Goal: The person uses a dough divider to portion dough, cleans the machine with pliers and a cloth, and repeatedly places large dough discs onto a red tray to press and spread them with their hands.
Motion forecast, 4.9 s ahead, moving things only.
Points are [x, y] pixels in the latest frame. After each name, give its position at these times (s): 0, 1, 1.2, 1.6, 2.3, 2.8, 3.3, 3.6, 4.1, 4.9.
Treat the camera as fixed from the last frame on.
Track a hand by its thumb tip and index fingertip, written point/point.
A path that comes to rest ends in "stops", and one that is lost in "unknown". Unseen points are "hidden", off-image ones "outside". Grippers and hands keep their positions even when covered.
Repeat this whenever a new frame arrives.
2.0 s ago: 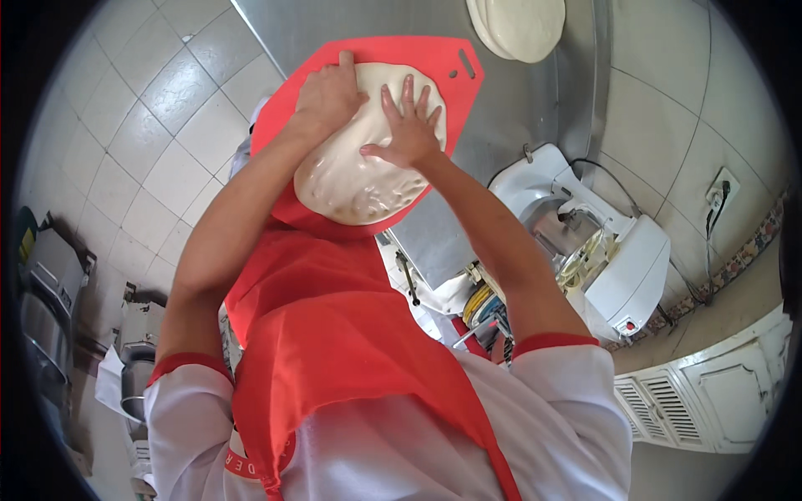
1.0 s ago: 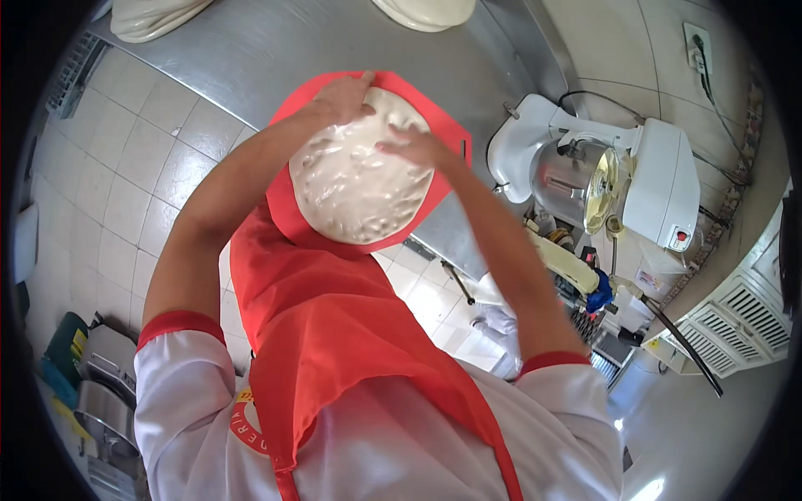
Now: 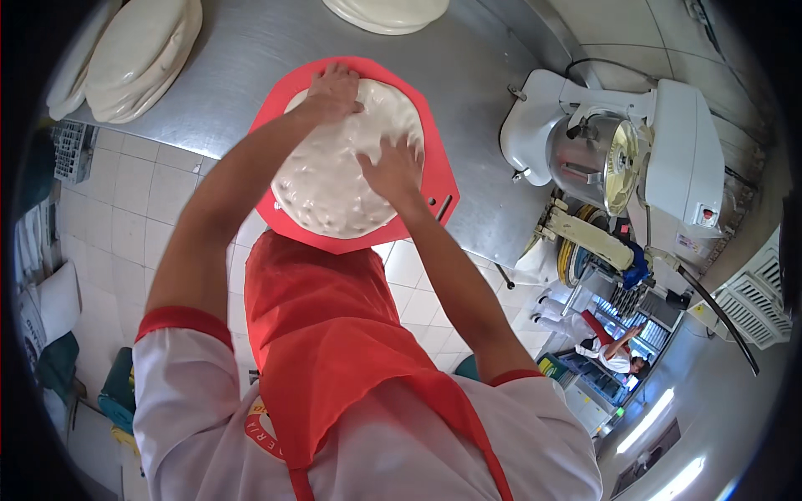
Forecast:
red plastic tray: [351, 155] [333, 136] [333, 135] [339, 134] [349, 139] [370, 140] [375, 134] [381, 137] [381, 132] [358, 136]
dough disc: [348, 159] [331, 133] [331, 134] [333, 130] [343, 133] [365, 130] [377, 126] [379, 128] [382, 124] [357, 126]
left hand: [358, 104]/[351, 77] [320, 136]/[305, 101] [338, 140]/[339, 97] [350, 126]/[354, 74] [406, 81]/[392, 76] [380, 169]/[408, 122] [407, 195]/[431, 152] [420, 170]/[447, 128] [422, 134]/[434, 97] [341, 66]/[325, 52]
right hand: [357, 162]/[388, 127] [347, 158]/[362, 126] [344, 161]/[361, 129] [342, 159]/[361, 127] [355, 155]/[377, 117] [433, 159]/[450, 149] [423, 191]/[447, 185] [433, 190]/[456, 185] [416, 198]/[441, 192] [365, 132]/[391, 90]

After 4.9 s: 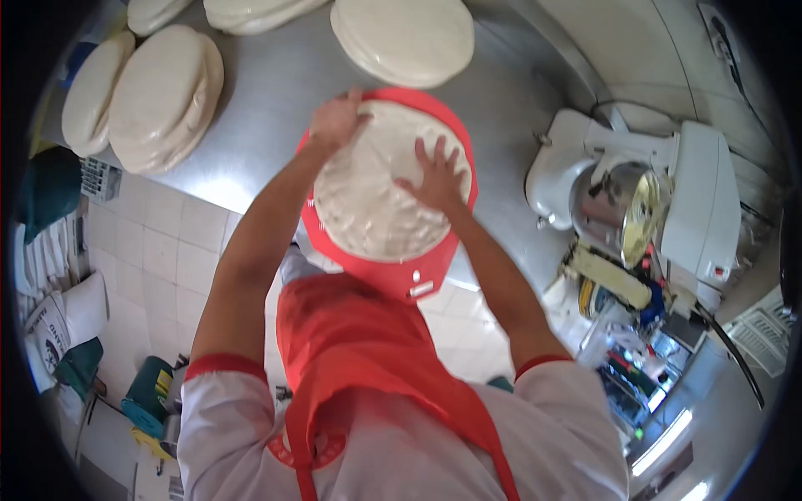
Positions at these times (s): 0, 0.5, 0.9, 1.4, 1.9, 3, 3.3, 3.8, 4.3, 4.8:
red plastic tray: [391, 190] [385, 195] [386, 192] [392, 187] [402, 187] [387, 186] [391, 191] [408, 184] stops
dough disc: [390, 180] [390, 182] [393, 177] [392, 181] [402, 178] [388, 172] [393, 175] [407, 174] stops
left hand: [371, 122]/[355, 106] [373, 181]/[361, 145] [375, 217]/[367, 170] [364, 177]/[378, 121] [440, 177]/[460, 139] [344, 183]/[345, 140] [349, 224]/[375, 173] [373, 265]/[404, 223] [440, 232]/[458, 193] [438, 185]/[455, 146]
right hand: [397, 185]/[421, 141] [380, 180]/[376, 128] [392, 208]/[408, 180] [431, 243]/[460, 240] [431, 247]/[459, 246] [436, 237]/[465, 235] [426, 243]/[456, 241] [435, 237]/[463, 235] [437, 239]/[465, 237] [438, 243]/[461, 240]

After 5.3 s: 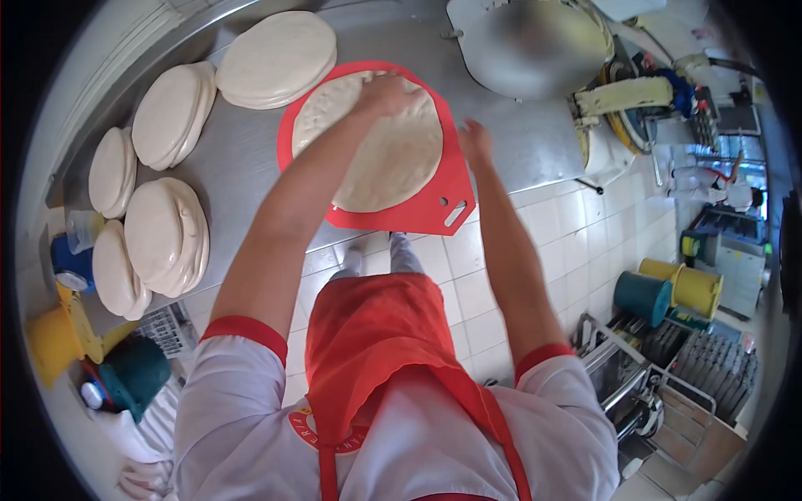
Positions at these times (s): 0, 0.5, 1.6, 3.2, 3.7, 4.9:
red plastic tray: [376, 148] [369, 149] [467, 222] [615, 148] stops
dough disc: [368, 142] [355, 142] [438, 199] hidden hidden hidden
red plastic tray: hidden hidden [671, 93] [671, 93] [676, 97] [638, 299]
left hand: [424, 97]/[404, 74] [445, 153]/[428, 112] [321, 209]/[321, 221] [567, 152]/[561, 160] [598, 199]/[586, 207] [534, 342]/[533, 341]
right hand: [457, 126]/[464, 118] [463, 194]/[457, 201] [516, 244]/[510, 255] [627, 168]/[623, 168] [659, 113]/[659, 115] [656, 262]/[655, 259]

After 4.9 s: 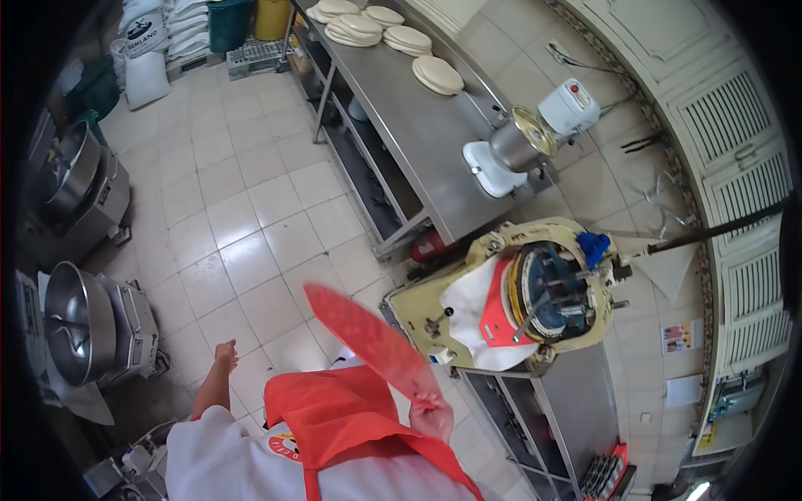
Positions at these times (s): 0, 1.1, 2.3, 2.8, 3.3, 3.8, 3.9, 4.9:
red plastic tray: [372, 343] [421, 94] [425, 82] [425, 82] [411, 123] [411, 120] [412, 119] [392, 124]
dough disc: [439, 73] [439, 73] [439, 72] [452, 45] [416, 116] [420, 112] [418, 111] [407, 122]
left hand: [234, 339]/[234, 345] [391, 97]/[386, 101] [436, 65]/[445, 73] [446, 29]/[464, 42] [424, 112]/[427, 114] [416, 103]/[407, 91] [420, 103]/[414, 91] [410, 112]/[402, 112]
right hand: [432, 399]/[434, 395] [409, 126]/[423, 126] [450, 80]/[458, 82] [474, 58]/[482, 67] [413, 119]/[433, 122] [415, 110]/[426, 107] [415, 114]/[428, 111] [400, 119]/[414, 113]

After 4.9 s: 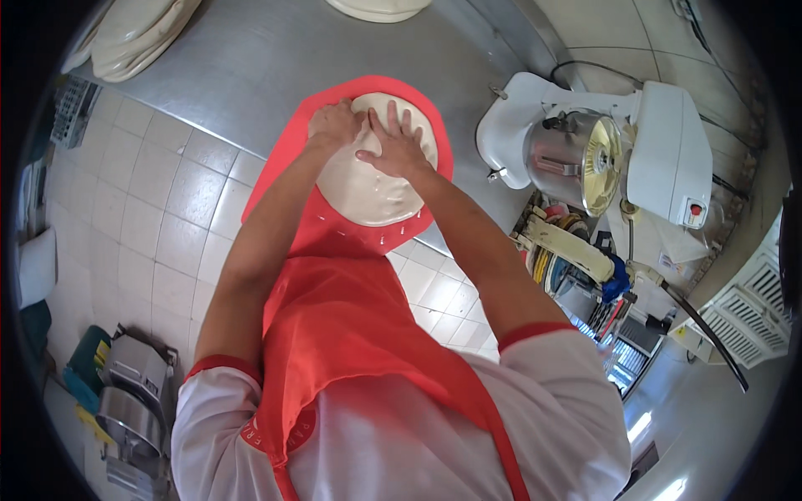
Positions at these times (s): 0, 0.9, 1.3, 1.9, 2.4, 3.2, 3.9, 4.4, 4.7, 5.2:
red plastic tray: [353, 173] [351, 163] [347, 161] [338, 150] [336, 144] [331, 150] [335, 127] [336, 124] [333, 103] [323, 110]
dough disc: [376, 160] [368, 170] [363, 171] [341, 171] [318, 155] [311, 161] [318, 133] [311, 122] [309, 94] [317, 81]
left hand: [366, 119]/[345, 108] [364, 123]/[349, 100] [324, 137]/[289, 125] [344, 109]/[333, 82] [299, 106]/[274, 93] [309, 97]/[297, 82] [324, 138]/[316, 100] [319, 72]/[320, 50] [331, 133]/[325, 89] [340, 58]/[334, 38]
right hand: [360, 157]/[372, 113] [372, 184]/[393, 139] [356, 178]/[347, 135] [349, 180]/[368, 128] [342, 154]/[340, 101] [363, 151]/[378, 116] [349, 157]/[359, 128] [306, 131]/[327, 93] [344, 76]/[356, 49] [319, 121]/[365, 88]

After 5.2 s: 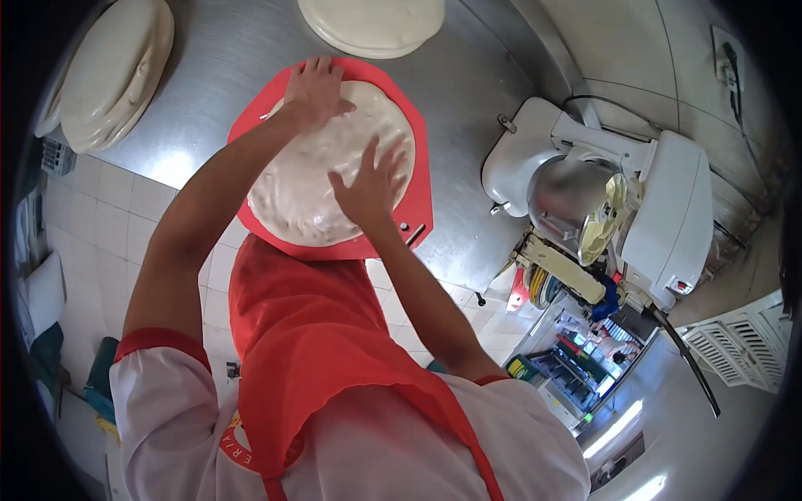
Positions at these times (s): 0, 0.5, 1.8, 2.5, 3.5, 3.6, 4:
red plastic tray: [333, 160] [329, 160] [331, 161] [331, 171] [312, 171] [318, 166] [332, 173]
left hand: [348, 99]/[340, 74] [343, 114]/[338, 75] [426, 143]/[405, 111] [293, 72]/[280, 64] [285, 156]/[277, 119] [310, 189]/[307, 144] [293, 268]/[323, 204]
right hand: [330, 175]/[376, 136] [335, 149]/[351, 104] [351, 184]/[369, 155] [367, 171]/[374, 144] [338, 177]/[342, 148] [367, 198]/[382, 175] [368, 234]/[388, 214]

